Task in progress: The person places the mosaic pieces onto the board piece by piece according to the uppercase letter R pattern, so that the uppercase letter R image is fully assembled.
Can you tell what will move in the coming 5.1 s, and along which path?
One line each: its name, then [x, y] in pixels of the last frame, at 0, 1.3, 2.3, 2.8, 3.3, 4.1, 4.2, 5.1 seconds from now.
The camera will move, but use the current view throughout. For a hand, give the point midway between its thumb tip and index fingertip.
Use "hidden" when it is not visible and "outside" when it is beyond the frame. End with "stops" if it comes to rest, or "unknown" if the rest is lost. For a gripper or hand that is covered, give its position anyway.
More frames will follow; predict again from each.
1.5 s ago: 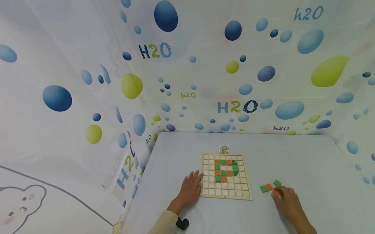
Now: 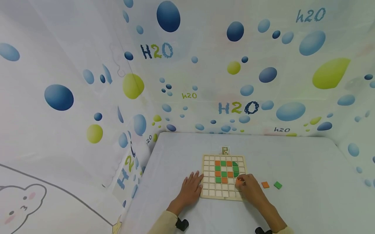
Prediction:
orange square mosaic tile: [238, 183] [217, 185] stops
green square mosaic tile: [259, 182] [259, 182] [259, 182] [259, 182] [259, 182] [252, 182] [252, 182] [252, 186]
right hand: [233, 182] [211, 188] stops

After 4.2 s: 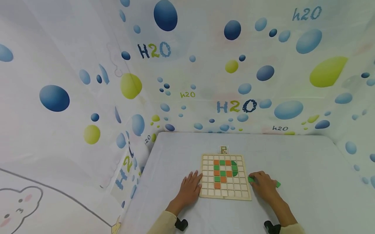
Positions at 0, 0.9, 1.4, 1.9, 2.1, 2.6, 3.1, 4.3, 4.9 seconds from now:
green square mosaic tile: [251, 179] [250, 185] [229, 190] [219, 194] stops
right hand: [246, 180] [244, 185] [222, 191] [213, 196] [212, 196] [212, 195] [213, 195] [267, 182] [271, 185]

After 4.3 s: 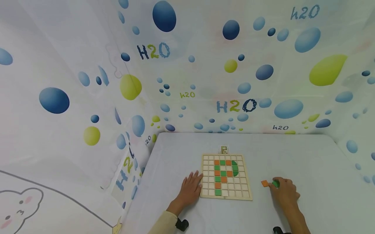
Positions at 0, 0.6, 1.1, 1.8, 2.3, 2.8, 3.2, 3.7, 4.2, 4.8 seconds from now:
green square mosaic tile: [276, 184] [276, 185] [265, 189] [236, 182] [231, 183] [232, 185] stops
right hand: [268, 182] [271, 185] [261, 188] [230, 184] [226, 185] [225, 188] [225, 188] [227, 189] [235, 184] [257, 181]

